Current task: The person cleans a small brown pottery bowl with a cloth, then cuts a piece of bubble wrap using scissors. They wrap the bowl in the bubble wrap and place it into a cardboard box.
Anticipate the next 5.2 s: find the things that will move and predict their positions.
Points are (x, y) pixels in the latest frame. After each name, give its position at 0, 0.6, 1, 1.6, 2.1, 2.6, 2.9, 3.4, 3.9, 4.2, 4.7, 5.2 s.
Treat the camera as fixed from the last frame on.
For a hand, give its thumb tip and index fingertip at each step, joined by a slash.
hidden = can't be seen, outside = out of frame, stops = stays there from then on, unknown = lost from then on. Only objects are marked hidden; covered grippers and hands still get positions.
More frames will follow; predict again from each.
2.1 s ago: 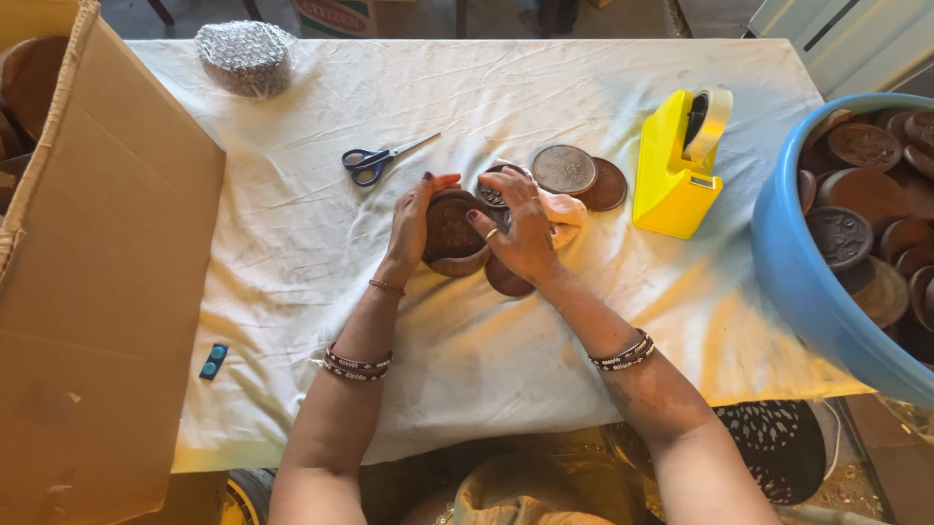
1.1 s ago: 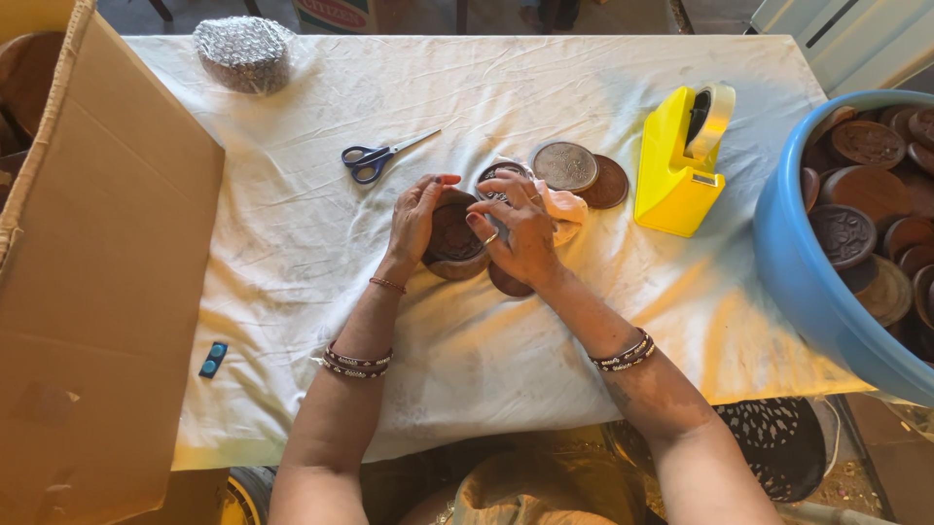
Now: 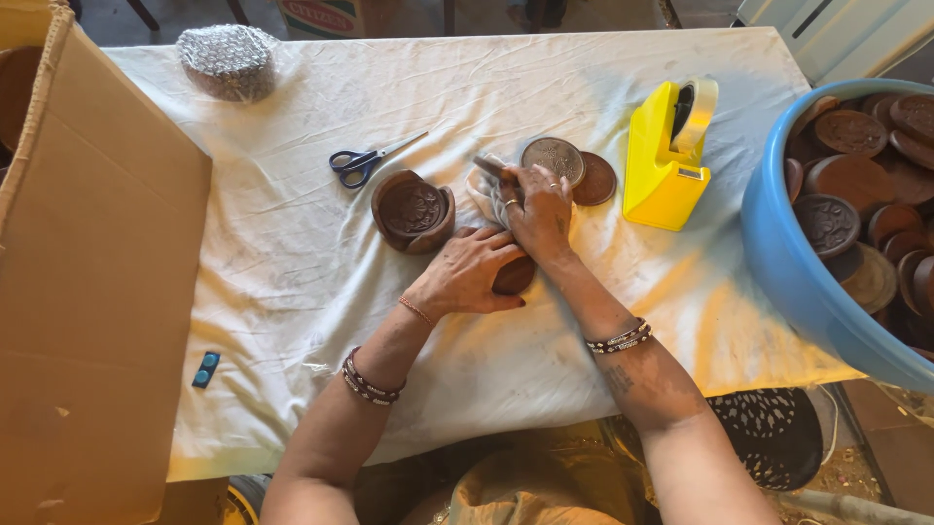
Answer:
brown bowl-shaped coaster holder: (413, 213) (413, 213) (413, 213) (413, 213) (413, 213) (413, 213) (413, 213) (414, 221) (433, 239) (431, 244) (438, 247) (444, 244)
plain brown round coaster: (512, 273) (460, 189) (455, 194) (448, 202) (461, 205) (465, 214) (479, 217) (488, 203) (456, 217) (438, 226) stops
dark carved round coaster: (493, 168) (505, 160) (460, 185) (479, 184) (488, 177) (458, 181) (468, 175) (475, 170) (439, 193) hidden hidden hidden
pale peach cleaning cloth: (492, 197) (505, 199) (554, 209) stops
left hand: (520, 304)/(525, 254) (428, 182)/(453, 155) (418, 181)/(462, 165) (432, 188)/(463, 171) (439, 200)/(453, 173) (443, 192)/(445, 172) (440, 174)/(446, 162) (376, 173)/(380, 161) (410, 188)/(427, 178) (422, 195)/(435, 186) (458, 248)/(443, 192) (454, 238)/(441, 188)
right hand: (503, 185)/(508, 168) (522, 183)/(523, 161) (470, 222)/(464, 187) (469, 216)/(484, 180) (475, 217)/(506, 171) (461, 235)/(468, 195) (477, 225)/(477, 188) (482, 215)/(485, 177) (454, 239)/(455, 195) (446, 242)/(443, 204) (468, 212)/(464, 203) (487, 195)/(484, 186)

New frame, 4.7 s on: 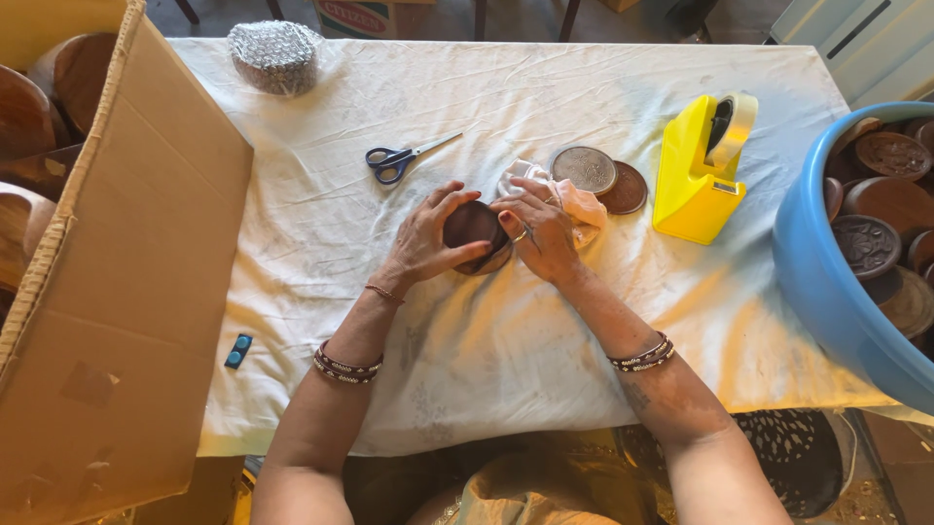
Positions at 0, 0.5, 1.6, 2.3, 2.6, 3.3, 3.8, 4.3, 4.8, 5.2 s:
pair of grey and reddish coasters: (588, 172) (588, 172) (586, 169) (553, 169) (591, 170) (672, 140) outside outside stops
pale peach cleaning cloth: (575, 207) (586, 208) (541, 220) stops
left hand: (487, 249)/(475, 194) (484, 239)/(473, 190) (464, 212)/(469, 196) stops
right hand: (499, 215)/(495, 206) (518, 199)/(515, 190) (574, 189)/(619, 149) (569, 191)/(572, 152) (594, 176)/(609, 143) (671, 149)/(713, 122) outside (749, 503)/(699, 498) outside outside

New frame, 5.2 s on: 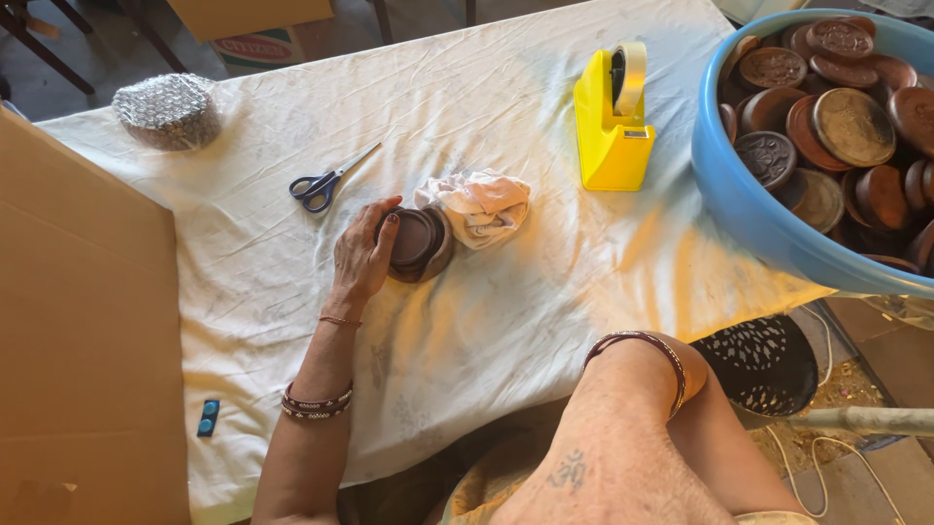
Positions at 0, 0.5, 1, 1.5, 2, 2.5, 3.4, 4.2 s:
pale peach cleaning cloth: (479, 207) (479, 207) (455, 211) (454, 203) (455, 204) (452, 202) (451, 205) (442, 208)
blue-handled scissors: (328, 181) (328, 181) (328, 181) (328, 181) (328, 181) (338, 183) (236, 291) (236, 291)
left hand: (394, 217)/(397, 201) (395, 219)/(399, 203) (395, 218)/(397, 202) (369, 216)/(370, 201) (353, 198)/(355, 188) (340, 199)/(333, 183) (386, 389)/(368, 338) (444, 407)/(422, 352)
right hand: outside/(625, 503) (557, 425)/(519, 396) (457, 218)/(444, 191) (459, 210)/(447, 183) (453, 206)/(441, 189) stops

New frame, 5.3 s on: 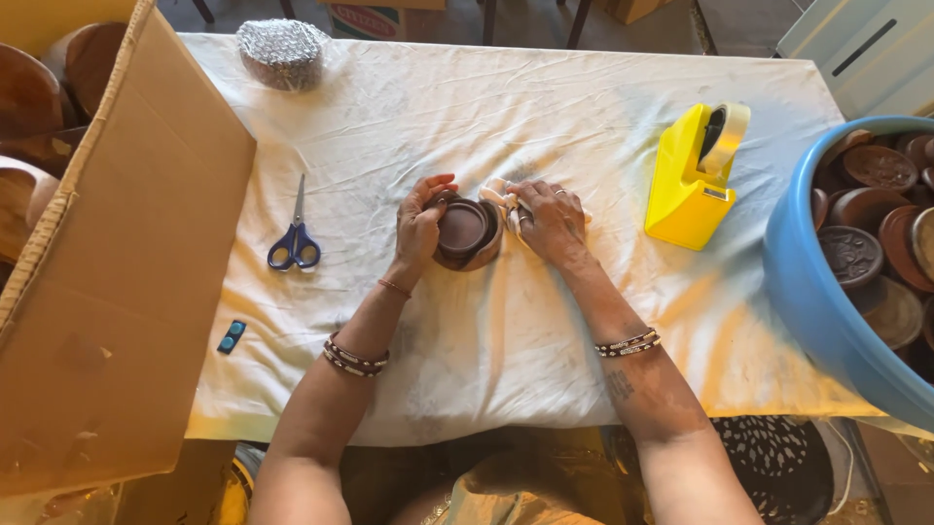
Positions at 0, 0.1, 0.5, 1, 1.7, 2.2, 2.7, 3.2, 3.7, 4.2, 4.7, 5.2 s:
pale peach cleaning cloth: (511, 206) (511, 204) (543, 224) stops
left hand: (443, 207)/(454, 178) (434, 202)/(443, 172) (421, 183)/(421, 160) (502, 96)/(497, 61) (614, 387)/(650, 335) (545, 346)/(600, 322) (441, 188)/(434, 158) (429, 189)/(434, 176) (189, 160)/(205, 123) (291, 232)/(303, 216) (369, 392)/(312, 304) (374, 394)/(314, 306)
right hand: (519, 208)/(509, 188) (520, 207)/(509, 186) (518, 199)/(521, 162) (425, 379)/(392, 309) (428, 308)/(428, 291) (423, 314)/(426, 297) (423, 311)/(423, 296) (493, 214)/(491, 213) (392, 341)/(371, 293) (376, 357)/(371, 347) (370, 371)/(361, 356) (352, 355)/(351, 337)

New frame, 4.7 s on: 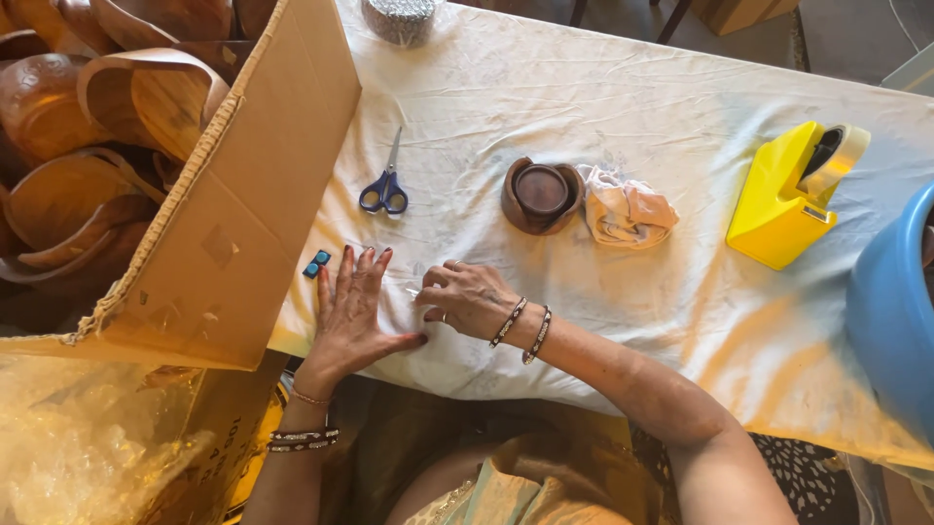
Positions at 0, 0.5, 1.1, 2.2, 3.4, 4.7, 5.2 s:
small scrap of clear tape: (413, 296) (413, 296) (408, 295) (418, 300) (417, 298) (458, 257) (455, 247)
left hand: (423, 342)/(385, 248) (427, 344)/(387, 250) (429, 346)/(397, 254) (428, 347)/(401, 263) (427, 347)/(402, 261) (496, 149)/(499, 133) (495, 171)/(497, 153)
right hand: (427, 321)/(422, 306) (415, 302)/(417, 286) (416, 302)/(409, 289) (426, 306)/(427, 298) (425, 306)/(427, 296) (465, 244)/(460, 246) (467, 243)/(463, 244)

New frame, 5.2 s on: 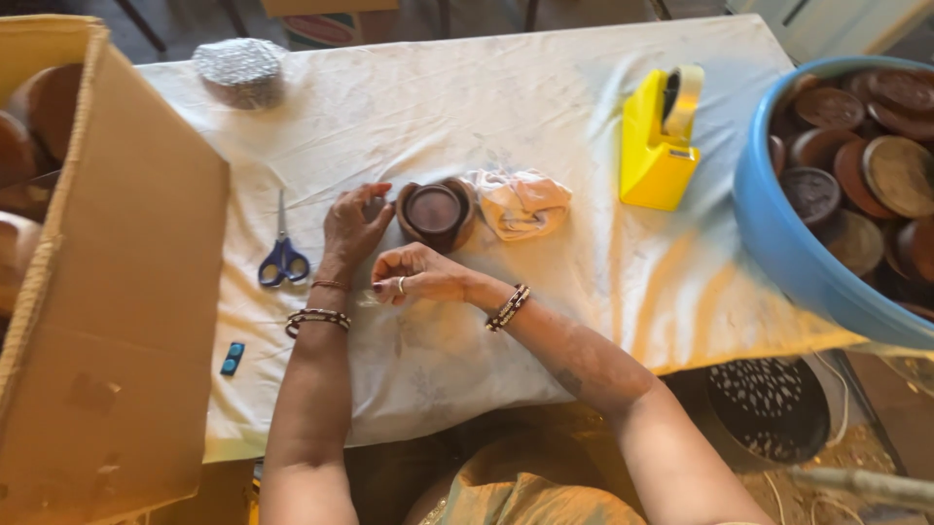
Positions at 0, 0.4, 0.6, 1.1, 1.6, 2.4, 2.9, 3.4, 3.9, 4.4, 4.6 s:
small scrap of clear tape: (371, 298) (606, 291) (727, 291) (709, 316) (711, 312) hidden hidden hidden hidden hidden hidden
left hand: (393, 206)/(389, 188) (394, 210)/(395, 189) (394, 211)/(393, 191) (393, 212)/(393, 192) (391, 210)/(395, 193) (395, 200)/(395, 181) (431, 240)/(410, 181) (439, 259)/(409, 180) (432, 246)/(386, 167) (401, 412)/(388, 347) (285, 449)/(276, 397)
right hand: (380, 290)/(379, 291) (606, 284)/(599, 273) (729, 290)/(740, 291) (714, 338)/(711, 322) (711, 330)/(714, 317) (651, 282)/(659, 246) (487, 212)/(487, 178) (458, 200)/(455, 177) (469, 183)/(460, 184) (467, 176)/(467, 178) (467, 172)/(465, 175)

